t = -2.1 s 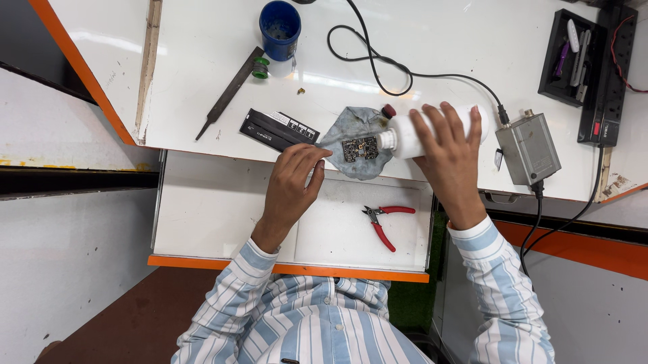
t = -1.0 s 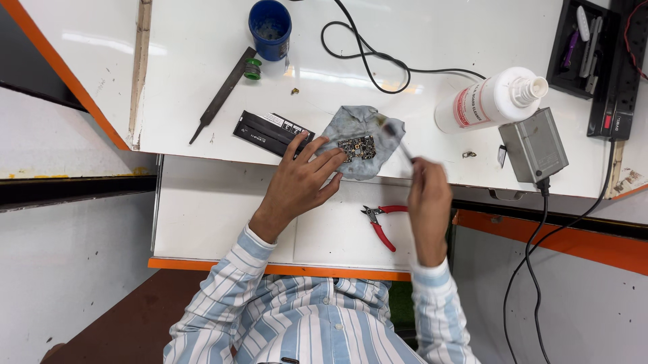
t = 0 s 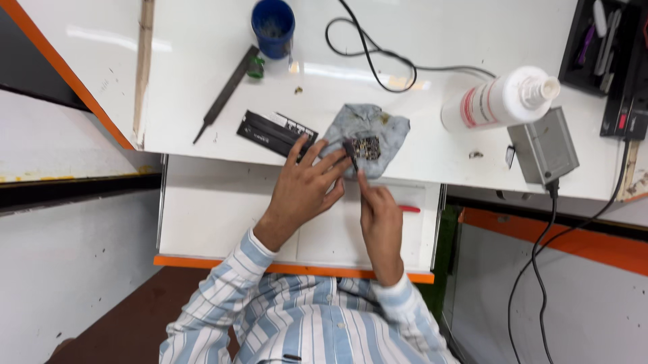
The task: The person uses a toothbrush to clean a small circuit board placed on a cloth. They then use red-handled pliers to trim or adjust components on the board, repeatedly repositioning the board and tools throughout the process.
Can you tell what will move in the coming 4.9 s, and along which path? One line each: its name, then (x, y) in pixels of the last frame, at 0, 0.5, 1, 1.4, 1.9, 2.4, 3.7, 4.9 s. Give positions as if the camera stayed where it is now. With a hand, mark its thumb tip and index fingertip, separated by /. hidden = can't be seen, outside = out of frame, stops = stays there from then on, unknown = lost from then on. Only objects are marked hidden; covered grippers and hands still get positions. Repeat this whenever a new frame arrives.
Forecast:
black toothbrush with red bristles: (362, 180) (367, 185) (359, 183) (369, 181) (394, 175) (389, 171) (443, 161) (445, 166)
left hand: (341, 182)/(347, 160) (333, 177)/(340, 149) (331, 175)/(336, 139) (336, 168)/(340, 131) (347, 167)/(349, 141) (346, 179)/(352, 153) (350, 162)/(351, 134) (353, 167)/(352, 141)
right hand: (370, 196)/(366, 169) (374, 202)/(369, 176) (361, 198)/(357, 173) (371, 195)/(367, 171) (387, 194)/(387, 169) (384, 189)/(381, 166) (433, 164)/(437, 147) (418, 186)/(422, 180)

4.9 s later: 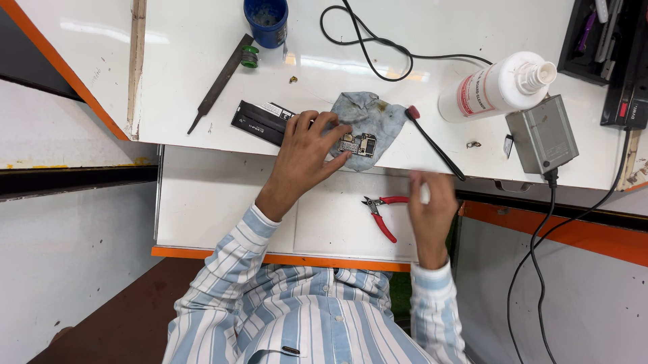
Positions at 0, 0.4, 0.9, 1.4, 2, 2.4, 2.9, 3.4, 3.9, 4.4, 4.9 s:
small circuit board: (357, 144) (358, 143) (359, 144) (359, 163) (353, 166) (348, 164) (347, 148) (343, 139) (350, 151) (355, 148) (358, 137)
red-handled pliers: (384, 210) (380, 206) (402, 202) (409, 183) (359, 173) (358, 187) (372, 201) hidden hidden hidden (422, 206)
left hand: (347, 157)/(346, 131) (349, 156)/(348, 128) (361, 153)/(360, 137) (362, 165)/(361, 154) (363, 172)/(365, 147) (360, 171)/(361, 144) (354, 150)/(356, 127) (350, 143)/(354, 118) (362, 155)/(364, 128) (366, 156)/(365, 128) (369, 142)/(365, 111)
right hand: (413, 176)/(417, 170) (372, 223)/(390, 193) (395, 215)/(404, 196) (391, 186)/(412, 161) (388, 184)/(402, 153) (387, 181)/(397, 151) (380, 163)/(389, 138) (390, 159)/(402, 125) (381, 168)/(401, 131) (387, 161)/(401, 132) (387, 142)/(402, 124)

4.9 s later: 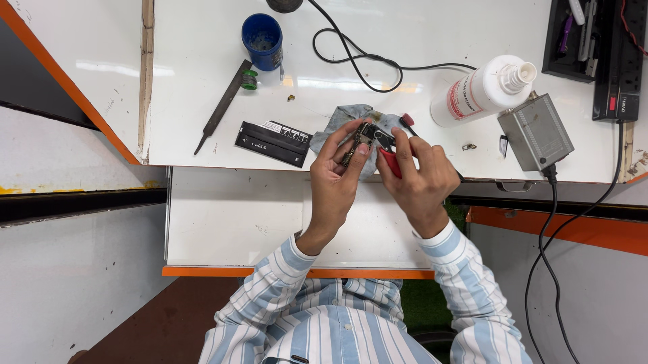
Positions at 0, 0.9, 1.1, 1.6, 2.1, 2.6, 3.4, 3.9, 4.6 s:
small circuit board: (355, 144) (348, 139) (336, 138) (316, 141) (324, 153) (328, 160) (333, 154) stops
red-handled pliers: (390, 152) (415, 143) (406, 142) (374, 143) (370, 183) (370, 184) (358, 173) (364, 177) (361, 178)
left hand: (366, 147)/(361, 119) (354, 146)/(357, 114) (341, 145)/(343, 117) (327, 144)/(325, 118) (335, 158)/(336, 138) (343, 163)/(343, 146) (345, 154)/(345, 125) (348, 164)/(346, 132) (345, 161)/(338, 133)
right hand: (384, 147)/(397, 129) (402, 145)/(415, 116) (396, 149)/(407, 121) (363, 145)/(372, 118) (382, 165)/(347, 185) (381, 166)/(348, 187) (360, 170)/(348, 160) (351, 176)/(363, 150) (347, 174)/(354, 158)

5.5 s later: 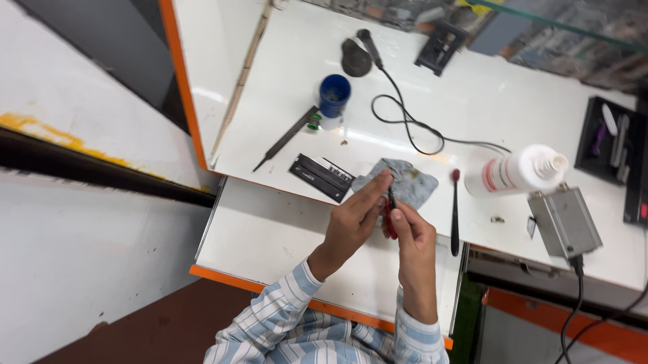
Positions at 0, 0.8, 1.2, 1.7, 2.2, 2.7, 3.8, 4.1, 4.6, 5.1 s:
small circuit board: (383, 198) (384, 208) (385, 213) (381, 205) (397, 202) (378, 200) (369, 201) (372, 201) (399, 206) (404, 208)
red-handled pliers: (390, 216) (384, 218) (401, 226) (395, 222) (408, 228) (427, 231) (414, 215) (420, 217) (420, 227) (419, 233)
left hand: (381, 199)/(387, 175) (384, 204)/(389, 179) (393, 219)/(392, 187) (389, 207)/(393, 182) (391, 206)/(401, 187) (387, 202)/(390, 184) (381, 205)/(383, 187) (379, 201)/(385, 186) (399, 204)/(409, 184) (404, 205)/(412, 190)
right hand: (394, 210)/(382, 202) (394, 211)/(376, 217) (399, 220)/(389, 209) (407, 214)/(386, 226) (424, 219)/(394, 222) (409, 230)/(426, 205) (409, 215)/(416, 192) (406, 216)/(411, 194) (431, 220)/(408, 208) (431, 220)/(413, 205)

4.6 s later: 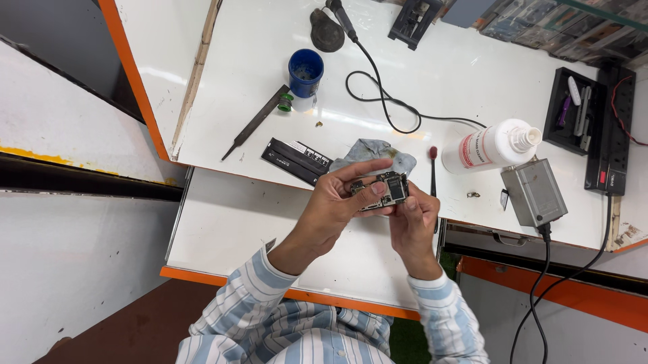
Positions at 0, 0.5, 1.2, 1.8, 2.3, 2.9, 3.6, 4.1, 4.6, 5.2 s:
small circuit board: (381, 190) (386, 192) (365, 179) (366, 173) (370, 167) (377, 164) (365, 166) (375, 162) (377, 167) (373, 178)
red-handled pliers: (402, 209) (400, 215) (398, 197) (397, 191) (394, 189) (389, 184) (395, 183) (383, 177) (385, 182) (395, 205)
left hand: (381, 188)/(390, 166) (386, 188)/(394, 172) (375, 182)/(376, 162) (375, 176)/(374, 157) (382, 165)/(387, 149) (385, 160)/(391, 149) (380, 162)/(382, 147) (374, 156)/(378, 145) (375, 153)/(382, 144) (377, 165)/(384, 158)
right hand: (413, 202)/(388, 190) (413, 201)/(393, 187) (383, 194)/(410, 167) (383, 185)/(396, 171) (383, 180)/(397, 164) (397, 184)/(392, 163) (379, 178)/(404, 157) (386, 174)/(384, 162) (398, 184)/(375, 181) (384, 203)/(388, 184)

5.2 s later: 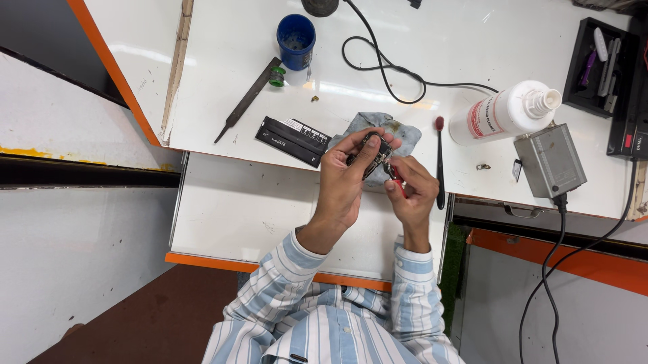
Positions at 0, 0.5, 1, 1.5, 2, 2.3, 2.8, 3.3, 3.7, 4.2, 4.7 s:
small circuit board: (373, 155) (379, 173) (392, 179) (373, 165) (369, 165) (366, 161) (364, 168) (375, 174) (373, 172) (374, 173) (372, 166)
red-handled pliers: (398, 182) (410, 197) (407, 203) (408, 190) (405, 186) (408, 180) (403, 175) (406, 166) (406, 175) (405, 169) (409, 177)
left hand: (376, 140)/(384, 133) (386, 163)/(392, 155) (401, 173)/(411, 167) (380, 154)/(391, 146) (378, 157)/(387, 150) (379, 155)/(384, 138) (379, 154)/(377, 151) (378, 153)/(383, 153) (381, 156)/(379, 150) (380, 153)/(381, 150) (374, 147)/(374, 143)
right hand: (385, 180)/(390, 160) (396, 202)/(395, 183) (419, 204)/(394, 198) (395, 193)/(413, 163) (394, 187)/(407, 163) (397, 184)/(403, 161) (395, 179)/(410, 168) (419, 150)/(430, 166) (398, 179)/(411, 159) (410, 170)/(423, 166) (404, 183)/(406, 153)

